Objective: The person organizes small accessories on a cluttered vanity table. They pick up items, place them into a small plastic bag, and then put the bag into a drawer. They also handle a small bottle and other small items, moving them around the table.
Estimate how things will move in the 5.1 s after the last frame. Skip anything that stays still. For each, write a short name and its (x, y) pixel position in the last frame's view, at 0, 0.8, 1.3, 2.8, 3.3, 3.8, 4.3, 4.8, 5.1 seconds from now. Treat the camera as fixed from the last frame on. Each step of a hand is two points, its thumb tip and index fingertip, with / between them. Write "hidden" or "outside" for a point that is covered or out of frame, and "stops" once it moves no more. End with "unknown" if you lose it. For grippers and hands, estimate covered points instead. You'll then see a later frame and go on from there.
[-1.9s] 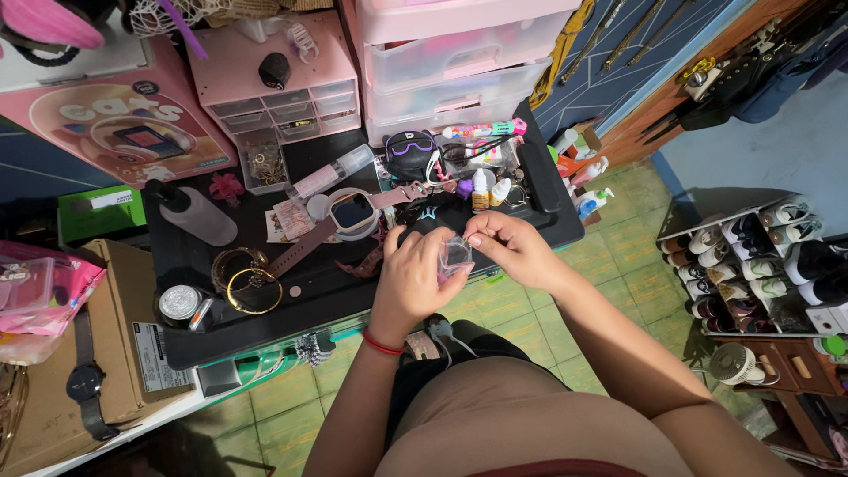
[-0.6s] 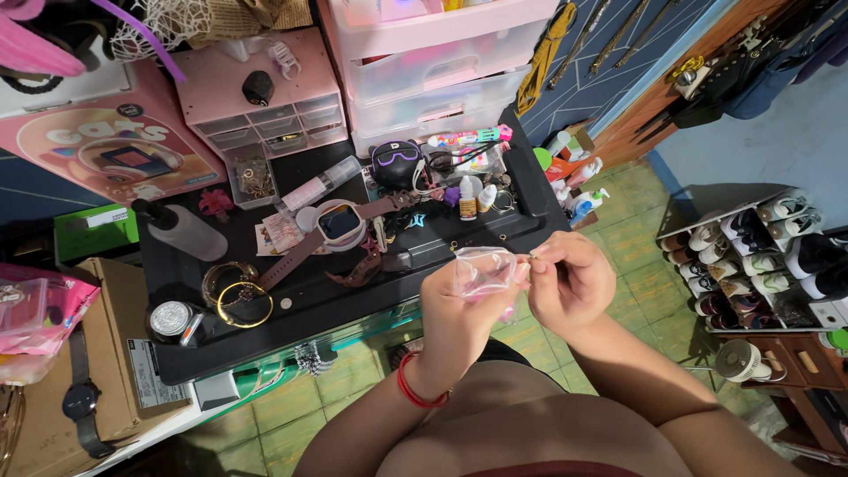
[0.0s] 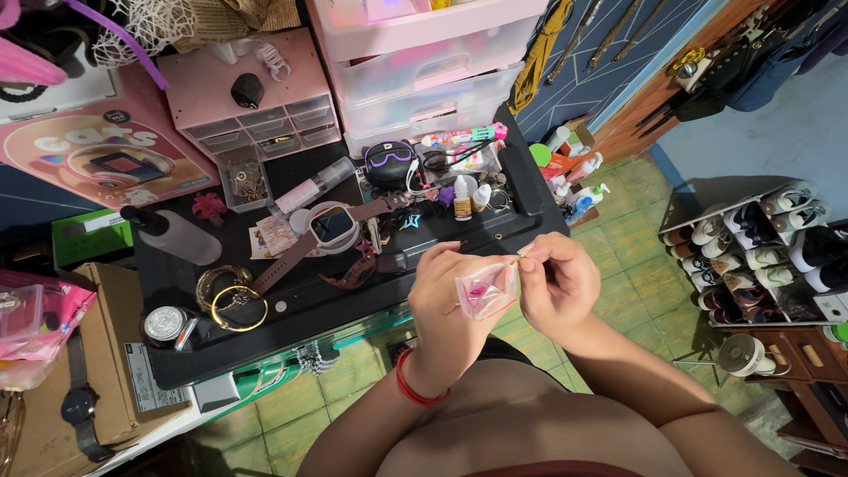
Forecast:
small clear plastic container: (485, 290) (443, 244) (436, 238) (430, 240) (408, 258) (409, 286) stops
left hand: (515, 276)/(505, 264) (465, 245)/(432, 209) (446, 243)/(430, 212) (441, 243)/(422, 211) (423, 255)/(392, 226) (419, 293)/(396, 252) (420, 296)/(393, 255) stops
right hand: (525, 258)/(534, 252) (490, 221)/(483, 213) (502, 242)/(511, 235) (456, 227)/(460, 223) (445, 255)/(458, 245) (444, 246)/(448, 243) (437, 255)/(445, 244) (426, 265)/(429, 260) (407, 251)/(407, 248)

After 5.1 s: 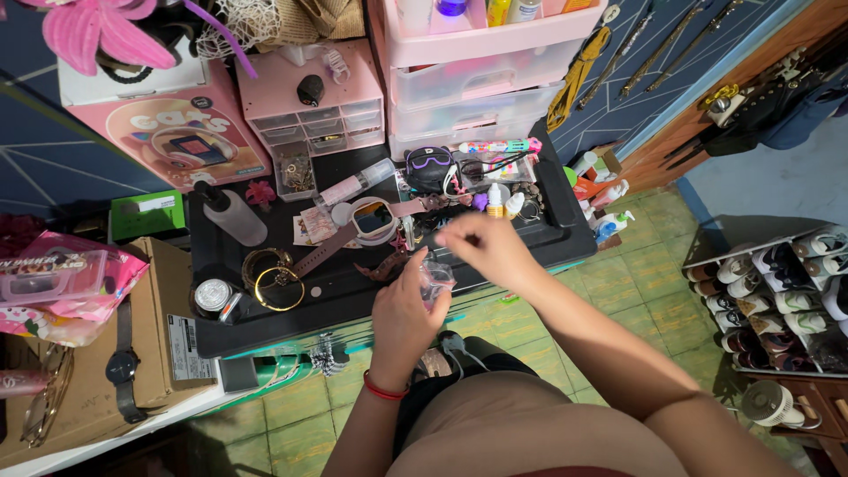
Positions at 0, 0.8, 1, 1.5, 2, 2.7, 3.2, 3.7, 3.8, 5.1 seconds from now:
small clear plastic container: (436, 280) (420, 279) (421, 279) (425, 281) (429, 281) (434, 276) (433, 273) (433, 267) (433, 267) (372, 262)
black hair tie: hidden hidden hidden (456, 225) (456, 228) hidden hidden hidden hidden (468, 264)
left hand: (446, 289)/(424, 250) (433, 288)/(407, 254) (434, 291)/(406, 254) (441, 284)/(418, 249) (441, 287)/(417, 252) (447, 287)/(422, 250) (445, 284)/(420, 248) (445, 279)/(418, 242) (444, 279)/(418, 242) (392, 258)/(369, 226)
right hand: (440, 244)/(440, 241) (413, 237)/(415, 227) (402, 238)/(408, 235) (445, 282)/(442, 276) (454, 238)/(450, 232) (443, 227)/(448, 217) (442, 220)/(458, 215) (434, 247)/(425, 239) (433, 240)/(424, 227) (447, 225)/(452, 219)

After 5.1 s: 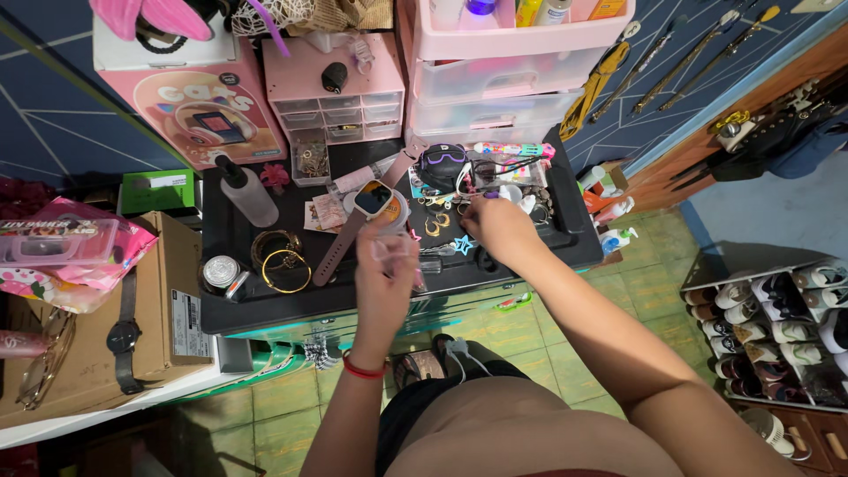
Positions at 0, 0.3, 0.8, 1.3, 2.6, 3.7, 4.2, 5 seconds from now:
small clear plastic container: (392, 253) (442, 261) (437, 257) (428, 262) (426, 264) (434, 243) (483, 237) (509, 242)
small gold stud earring: hidden hidden hidden hidden (464, 244) (470, 229) (522, 224) (553, 238)
left hand: (413, 250)/(392, 217) (456, 267)/(431, 231) (452, 264)/(428, 231) (444, 262)/(418, 233) (449, 256)/(446, 245) (460, 230)/(473, 231) (511, 229)/(521, 243) (541, 240)/(545, 240)
right hand: (464, 224)/(470, 218) (462, 223)/(463, 223) (440, 194)/(434, 190) (430, 198)/(432, 190) (478, 243)/(470, 242) (519, 218)/(510, 229) (528, 234)/(534, 219) (573, 237)/(566, 212)

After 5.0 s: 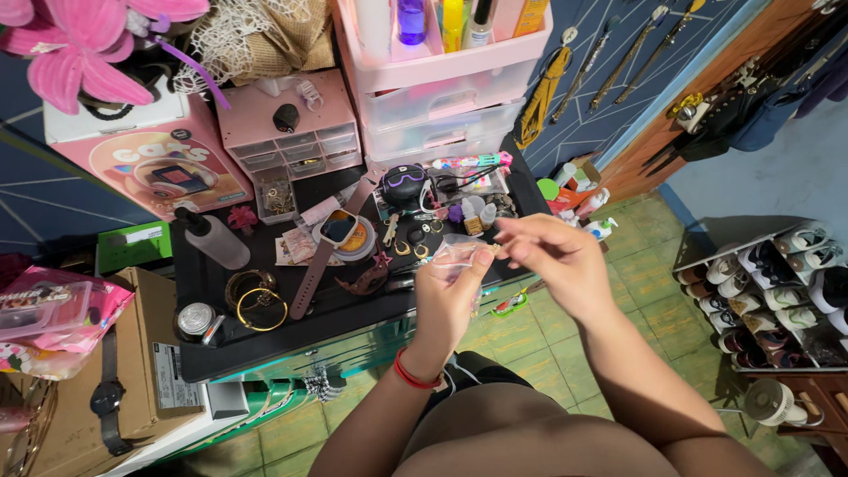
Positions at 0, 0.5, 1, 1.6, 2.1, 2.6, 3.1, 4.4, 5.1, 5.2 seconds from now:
small clear plastic container: (457, 260) (473, 269) (470, 263) (461, 260) (385, 278) (361, 298) (377, 290) (382, 291) stops
small gold stud earring: (497, 250) (501, 257) (499, 250) (489, 250) (358, 204) hidden hidden hidden hidden hidden
left hand: (485, 254)/(492, 253) (498, 265)/(496, 263) (495, 259)/(491, 256) (485, 258)/(486, 252) (411, 273)/(395, 261) (389, 293)/(357, 284) (397, 283)/(366, 278) (400, 284)/(367, 273) (405, 302)/(373, 270) (405, 302)/(373, 272)
right hand: (515, 248)/(504, 225) (513, 255)/(505, 249) (517, 242)/(513, 240) (506, 257)/(498, 245) (368, 214)/(367, 209) (286, 193)/(269, 177) (398, 257)/(395, 252) (386, 235)/(389, 229) (391, 292)/(387, 283) (393, 301)/(389, 290)

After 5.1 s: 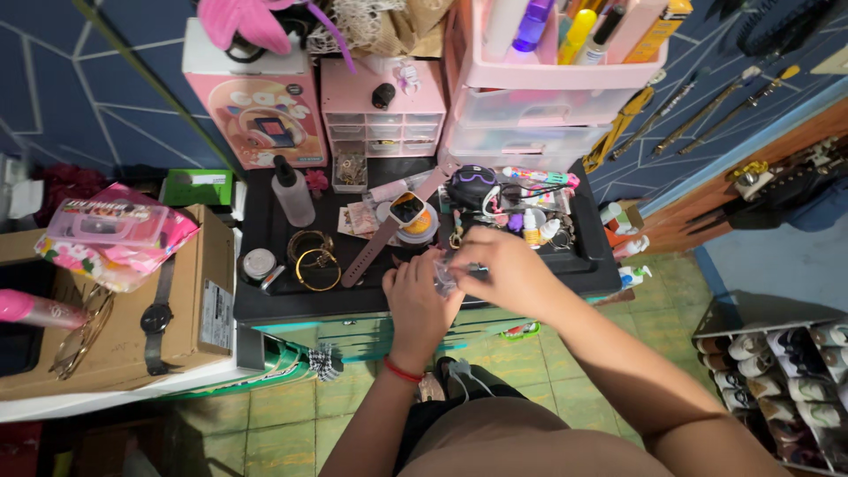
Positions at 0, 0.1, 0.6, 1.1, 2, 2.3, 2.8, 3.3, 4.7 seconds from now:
small clear plastic container: (444, 277) (446, 279) (445, 286) (441, 286) (432, 282) (435, 281) (409, 271) (423, 265) (399, 278)
gold hoop earring: (472, 250) (472, 250) (472, 250) (472, 250) (465, 253) (462, 266) (437, 255) (451, 250) hidden
left hand: (463, 291)/(440, 253) (462, 292)/(439, 256) (463, 280)/(439, 264) (461, 280)/(437, 263) (451, 270)/(447, 260) (456, 265)/(454, 257) (430, 258)/(432, 254) (444, 253)/(445, 251) (429, 271)/(405, 267)
right hand: (459, 277)/(457, 267) (459, 286)/(457, 275) (504, 245)/(505, 235) (495, 250)/(496, 242) (476, 248)/(473, 250) (479, 258)/(470, 260) (457, 256)/(462, 244) (490, 231)/(493, 236) (360, 163)/(354, 153)

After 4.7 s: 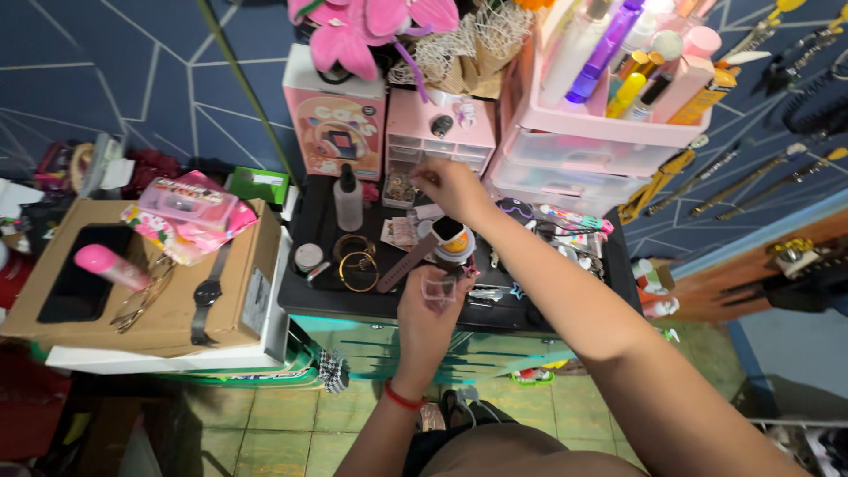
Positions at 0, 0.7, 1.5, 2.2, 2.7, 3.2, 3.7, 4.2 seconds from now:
small clear plastic container: (439, 288) (471, 300) (517, 301) (480, 292) (407, 166) (407, 164) (395, 188) (392, 192)
small clear drawer filled with jewelry: (399, 187) (399, 187) (399, 187) (399, 187) (399, 187) (399, 187) (399, 187) (395, 161)
left hand: (467, 286)/(445, 279) (497, 302)/(474, 292) (542, 303)/(524, 291) (507, 291)/(494, 286) (415, 169)/(404, 175) (418, 164)/(421, 171) (412, 184)/(414, 181) (408, 180)/(409, 185)
right hand: (418, 183)/(415, 174) (775, 345)/(695, 308) (775, 383)/(775, 343) (601, 309)/(606, 302) (600, 310)/(609, 304) (578, 315)/(587, 305) (469, 200)/(479, 193) (413, 169)/(406, 159)

